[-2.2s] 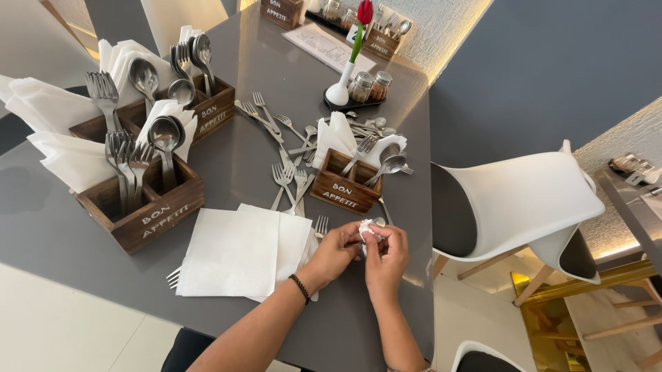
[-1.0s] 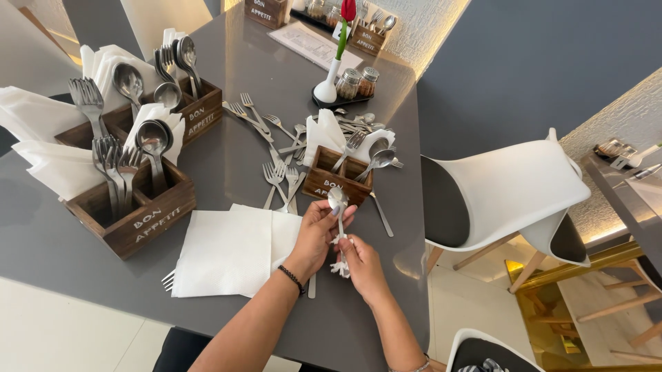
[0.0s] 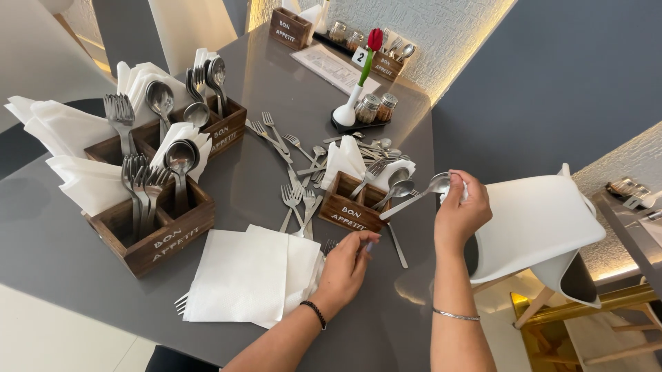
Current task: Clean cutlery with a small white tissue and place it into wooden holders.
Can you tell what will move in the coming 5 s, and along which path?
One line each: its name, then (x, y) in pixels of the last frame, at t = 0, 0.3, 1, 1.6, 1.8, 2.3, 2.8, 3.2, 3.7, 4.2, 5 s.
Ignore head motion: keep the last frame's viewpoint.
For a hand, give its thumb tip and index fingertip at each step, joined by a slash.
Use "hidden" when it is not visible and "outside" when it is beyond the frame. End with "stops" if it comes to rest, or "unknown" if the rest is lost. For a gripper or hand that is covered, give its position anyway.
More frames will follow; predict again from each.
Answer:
steel spoon: (417, 196) (409, 190) (392, 188) stops
crumpled white tissue: (451, 192) (441, 189) (411, 191) (418, 213) hidden hidden hidden (398, 258) (407, 249) (389, 261) (384, 258)
steel fork: (397, 244) (397, 244) (397, 244) (397, 244) (394, 253) (387, 277) (381, 261) (372, 272) (391, 287) (372, 283) (380, 268)
left hand: (366, 248)/(374, 238) (365, 247)/(373, 238) (367, 247)/(373, 239) (363, 251)/(372, 238) (362, 253)/(371, 240) (372, 256)/(373, 234) (359, 239)/(357, 219) (364, 241)/(370, 225) (383, 270)/(394, 247) (374, 260)/(374, 242) (375, 269)/(383, 243)
right hand: (456, 175)/(453, 173) (451, 173)/(449, 171) (407, 179)/(418, 177) (403, 210)/(424, 200) (388, 238)/(394, 221) (374, 264)/(366, 260) (379, 258)/(366, 282) (395, 260)/(402, 239) (399, 248)/(406, 246) (384, 257)/(393, 253) (384, 256)/(387, 252)

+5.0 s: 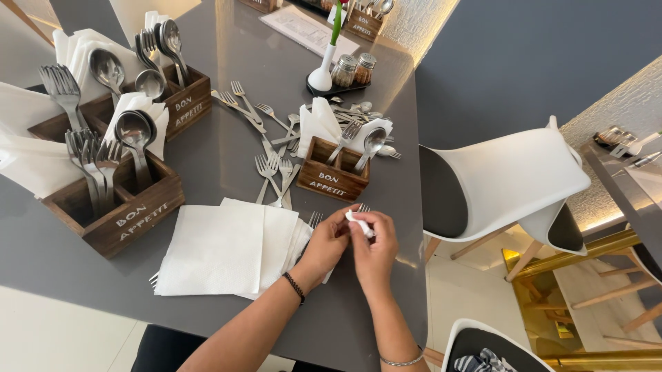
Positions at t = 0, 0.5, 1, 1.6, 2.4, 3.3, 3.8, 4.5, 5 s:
crumpled white tissue: (361, 222) (335, 242) (356, 226) (378, 210) (377, 212) (371, 218) (376, 217) (347, 226) (346, 225)
steel fork: (351, 229) (358, 223) (346, 235) (353, 240) (349, 242) (350, 245) (349, 226) (344, 107) (352, 120)
left hand: (354, 234)/(361, 208) (355, 234)/(362, 208) (352, 229)/(358, 206) (357, 229)/(363, 207) (355, 234)/(365, 212) (358, 234)/(368, 213) (352, 215)/(358, 196) (341, 92)/(339, 74) (350, 101)/(348, 96)
right hand: (361, 220)/(364, 216) (330, 254)/(333, 247) (283, 332)/(266, 315) (370, 205)/(371, 201) (368, 206)/(368, 204) (370, 212)/(372, 211) (390, 210)/(391, 208) (352, 215)/(351, 214) (351, 215)/(351, 214)

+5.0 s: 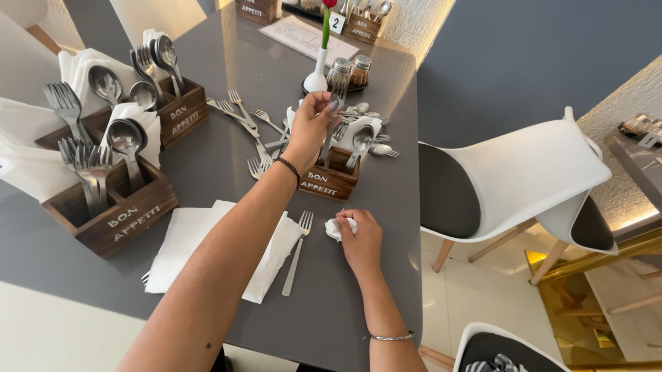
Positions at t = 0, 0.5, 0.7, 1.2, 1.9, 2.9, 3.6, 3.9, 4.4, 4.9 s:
crumpled white tissue: (337, 227) (337, 228) (337, 228) (339, 225) (339, 215) (431, 260) outside outside outside hidden
steel fork: (332, 122) (331, 138) (333, 140) (328, 147) (328, 147) (328, 147) (328, 147) (328, 147) (328, 147) hidden
checkered cloth: (494, 365) (494, 365) (494, 365) (494, 365) (494, 365) (494, 365) outside outside (391, 265) (368, 244)
pair of steel forks: (258, 168) hidden hidden hidden (255, 179) (259, 171) (233, 154) (217, 147) (276, 166) (332, 202)
steel fork: hidden hidden hidden hidden hidden (261, 172) (242, 143) (230, 141) (294, 176) (309, 184)
left hand: (333, 105)/(332, 100) (326, 128)/(327, 126) (326, 134)/(327, 130) (317, 133)/(320, 129) (259, 180)/(253, 170) (256, 187)/(247, 169) (239, 162)/(234, 154) (234, 159)/(229, 156) (288, 187)/(295, 187) (320, 228)/(329, 216)
right hand: (339, 217)/(340, 215) (340, 218)/(340, 217) (339, 217)/(339, 216) (342, 215)/(342, 214) (342, 222)/(345, 208) (432, 279)/(438, 273) outside outside/(568, 371) (431, 254)/(434, 229) (338, 204)/(344, 192)

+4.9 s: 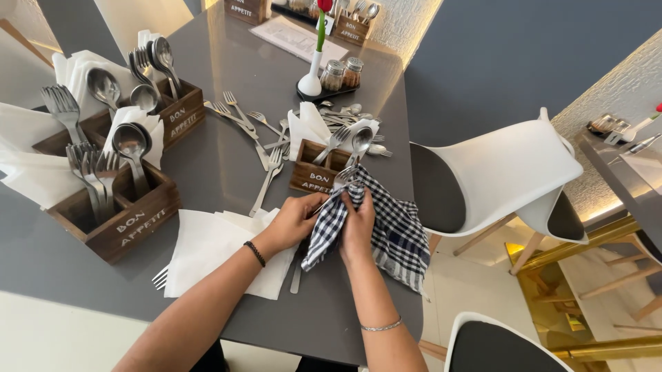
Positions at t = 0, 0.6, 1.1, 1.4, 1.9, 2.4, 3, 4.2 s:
checkered cloth: (372, 227) (378, 224) (383, 224) (386, 224) (384, 228) (367, 238) (346, 238) (347, 228)
pair of steel forks: (339, 188) hidden hidden hidden hidden (335, 180) (343, 137) (324, 147)
steel fork: (315, 173) (331, 181) (334, 185) (345, 195) (342, 196) (307, 179) (292, 168) (311, 181)
round steel soup spoon: hidden hidden hidden hidden hidden (294, 243) (279, 239) (281, 241)
left hand: (326, 215)/(334, 203) (330, 215)/(322, 212) (332, 222)/(330, 218) (340, 231)/(333, 227) (338, 231)/(332, 225) (319, 202)/(323, 204) (295, 183)/(304, 190) (300, 194)/(306, 181)
right hand: (343, 192)/(347, 181) (351, 192)/(352, 188) (355, 190)/(354, 188) (373, 185)/(372, 187) (366, 191)/(363, 192) (381, 194)/(375, 206) (373, 125)/(371, 125) (351, 201)/(350, 192)

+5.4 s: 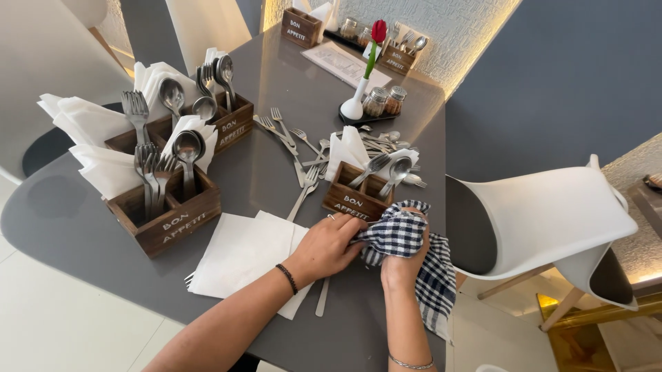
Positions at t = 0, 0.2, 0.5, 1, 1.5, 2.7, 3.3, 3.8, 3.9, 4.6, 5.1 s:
checkered cloth: (405, 248) (405, 243) (396, 244) (394, 247) (393, 249) (392, 252) (392, 254) (393, 247) (382, 250) (371, 257) (371, 257)
steel fork: hidden hidden hidden hidden hidden hidden hidden (360, 216) (346, 201) (363, 186) (370, 170)
left hand: (365, 247)/(362, 228) (354, 229)/(353, 215) (348, 226)/(351, 219) (351, 234)/(351, 227) (352, 237)/(354, 227) (354, 245)/(350, 233) (352, 237)/(351, 225) (351, 230)/(346, 221) (340, 214)/(339, 209) (337, 212)/(340, 201) (310, 192)/(318, 182)
right hand: (409, 218)/(405, 210) (407, 219)/(409, 209) (391, 218)/(392, 205) (384, 219)/(381, 210) (382, 219)/(377, 210) (375, 220)/(383, 209) (382, 220)/(383, 212) (430, 221)/(432, 215) (419, 218)/(420, 214) (397, 172)/(396, 173) (391, 164)/(396, 163)

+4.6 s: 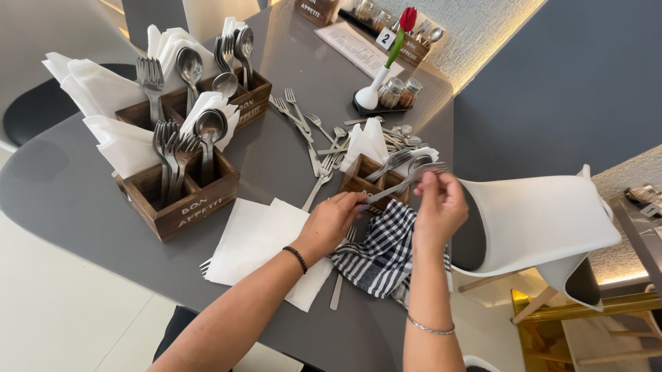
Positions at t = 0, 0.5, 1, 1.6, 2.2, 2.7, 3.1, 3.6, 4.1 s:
checkered cloth: (385, 253) (385, 253) (385, 253) (385, 253) (385, 253) (385, 253) (384, 250) (393, 260) (405, 256)
steel fork: (398, 186) (396, 168) stops
steel fork: (320, 181) (320, 181) (329, 172) (360, 169) (360, 167) (365, 170) (375, 195) (400, 213) hidden
left hand: (361, 207)/(365, 197) (333, 185)/(342, 175) (319, 193)/(312, 183) (346, 185)/(349, 181) (343, 186)/(347, 183) (347, 190)/(352, 184) (360, 213)/(366, 209) (378, 243)/(383, 237) (378, 246)/(380, 240)
right hand: (426, 173)/(424, 173) (412, 161)/(418, 161) (398, 210)/(406, 202) (411, 206)/(424, 197) (412, 161)/(414, 161) (415, 169)/(419, 173) (390, 212)/(392, 208) (403, 217)/(415, 210) (405, 217)/(398, 212)

